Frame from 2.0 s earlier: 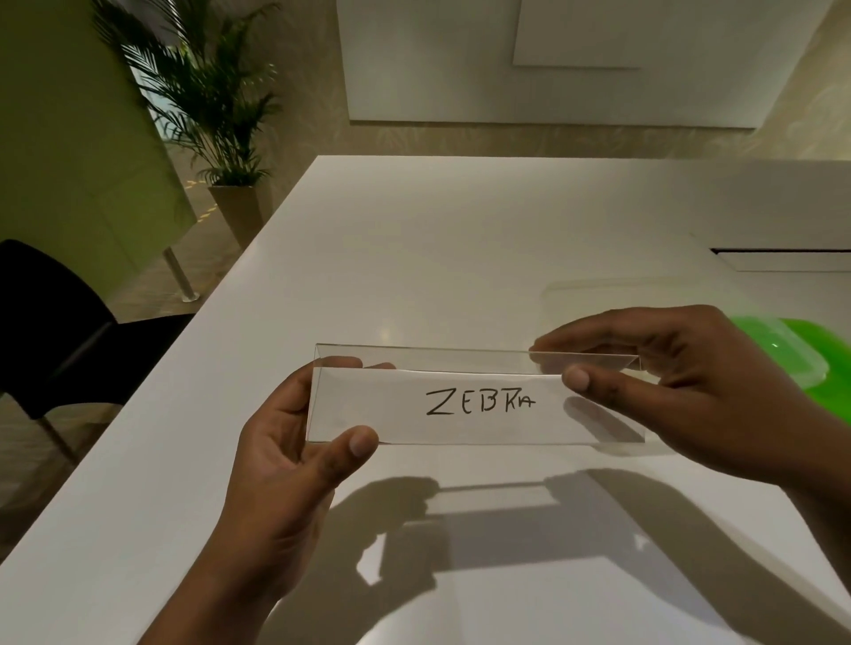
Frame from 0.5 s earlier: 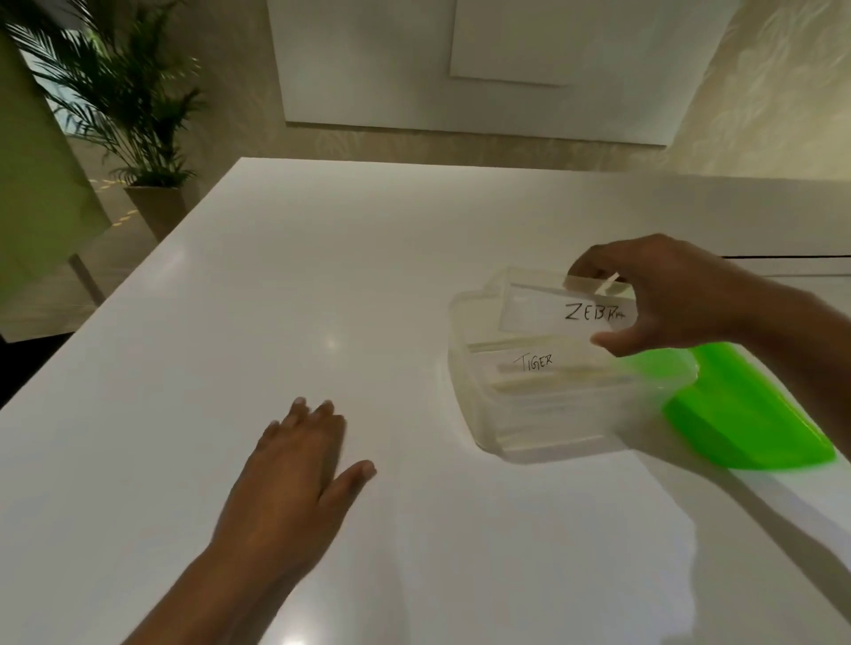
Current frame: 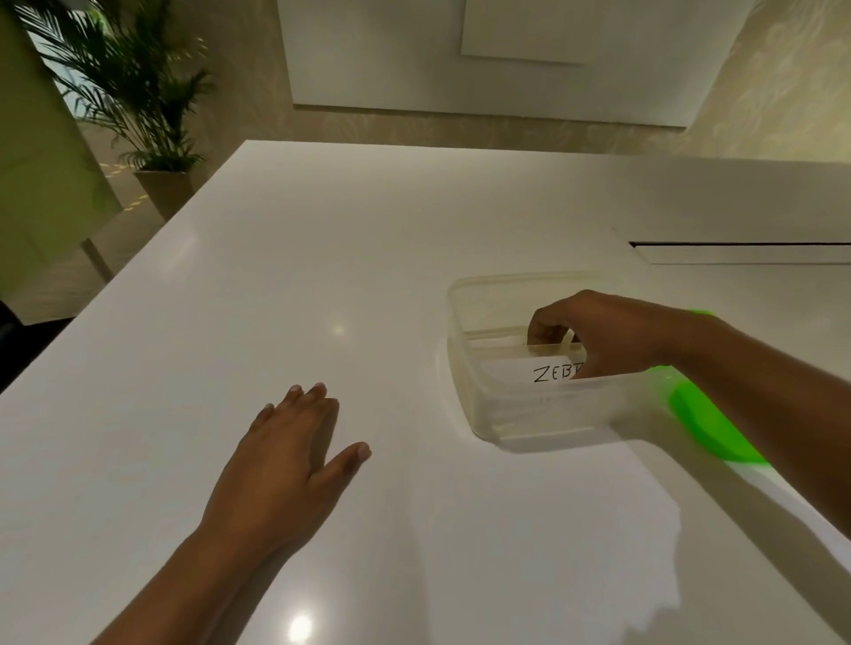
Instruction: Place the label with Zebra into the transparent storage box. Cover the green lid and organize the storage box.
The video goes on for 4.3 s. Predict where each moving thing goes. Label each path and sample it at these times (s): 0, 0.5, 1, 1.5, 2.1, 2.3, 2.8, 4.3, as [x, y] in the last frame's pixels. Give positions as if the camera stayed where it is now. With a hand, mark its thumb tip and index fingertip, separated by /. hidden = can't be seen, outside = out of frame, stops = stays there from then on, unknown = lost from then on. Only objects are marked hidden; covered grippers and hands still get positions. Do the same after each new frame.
clear label holder marked ZEBRA: [539, 375] [555, 388] stops
green plastic lid: [718, 406] [718, 406] [718, 406] [718, 406] [747, 377] [751, 374] [726, 327] [580, 292]
left hand: [364, 444]/[335, 396] [361, 443]/[340, 402] [446, 440]/[406, 399] [444, 445]/[413, 392] [530, 400]/[500, 355] [518, 399]/[489, 356] [524, 403]/[475, 319] [494, 279]/[469, 295]
right hand: [562, 383]/[539, 352] [601, 369]/[600, 367] [553, 525]/[535, 477] [558, 507]/[549, 486] [705, 457]/[716, 436] [705, 451]/[713, 439] [778, 349]/[773, 344] [652, 256]/[651, 237]

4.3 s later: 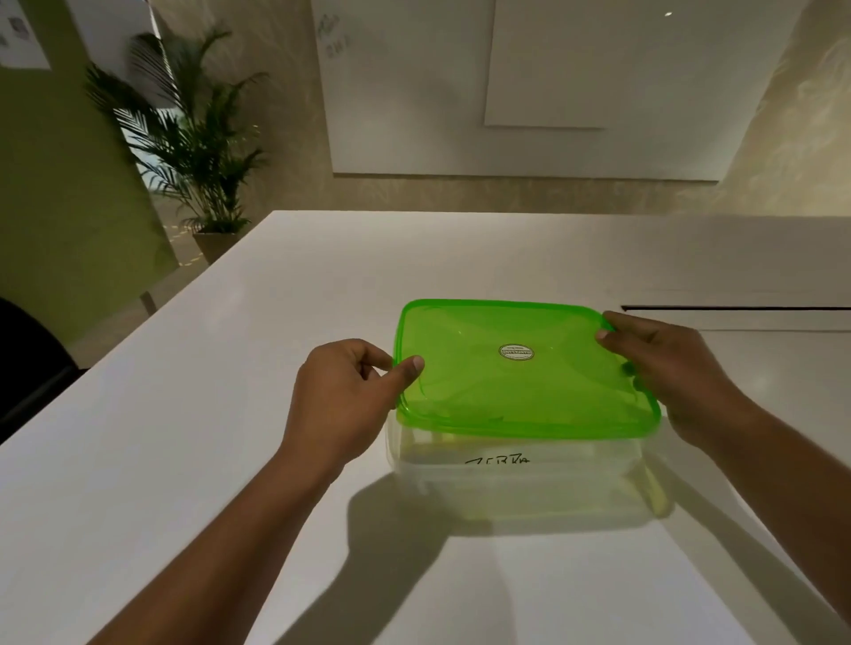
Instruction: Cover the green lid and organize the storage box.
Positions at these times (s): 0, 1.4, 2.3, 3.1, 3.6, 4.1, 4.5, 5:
transparent plastic storage box: [516, 459] [509, 480] stops
green plastic lid: [519, 367] [508, 405] stops
left hand: [418, 356]/[397, 370] [407, 405]/[392, 403] [396, 402]/[397, 428] [397, 415]/[416, 409] [395, 416]/[416, 401] [407, 407]/[384, 375] [405, 410]/[390, 383] [404, 400]/[400, 383]
right hand: [597, 331]/[601, 311] [588, 387]/[578, 384] [600, 389]/[601, 417] [588, 399]/[612, 430] [586, 404]/[610, 435] [594, 396]/[584, 377] [594, 409]/[589, 379] [589, 398]/[583, 396]

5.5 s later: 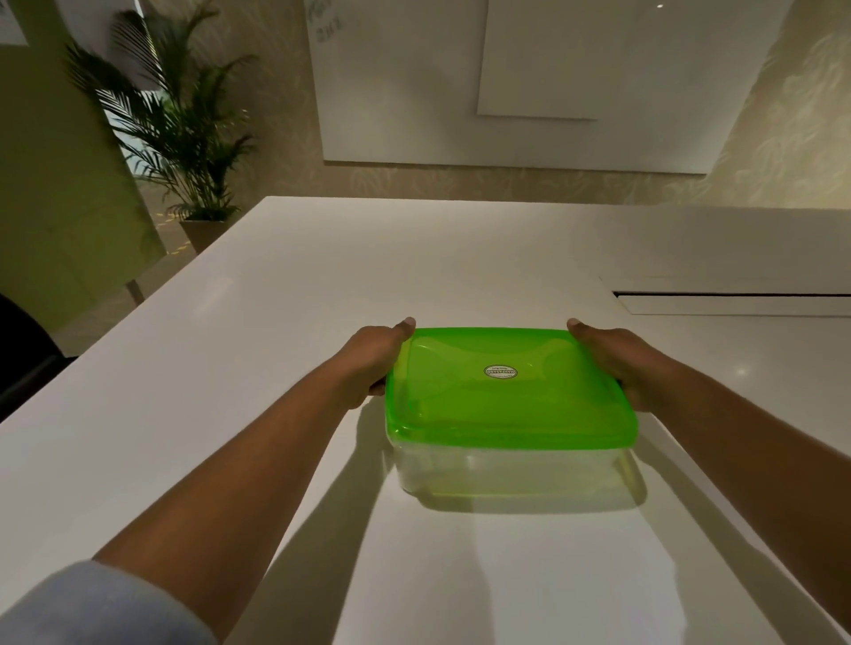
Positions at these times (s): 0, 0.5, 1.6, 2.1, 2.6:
left hand: [414, 317]/[406, 344] [414, 399]/[394, 479] [392, 322]/[390, 374] [410, 320]/[404, 348] [401, 326]/[402, 361]
right hand: [567, 320]/[561, 351] [593, 385]/[615, 426] [587, 323]/[582, 364] [569, 320]/[565, 353] [571, 324]/[581, 359]

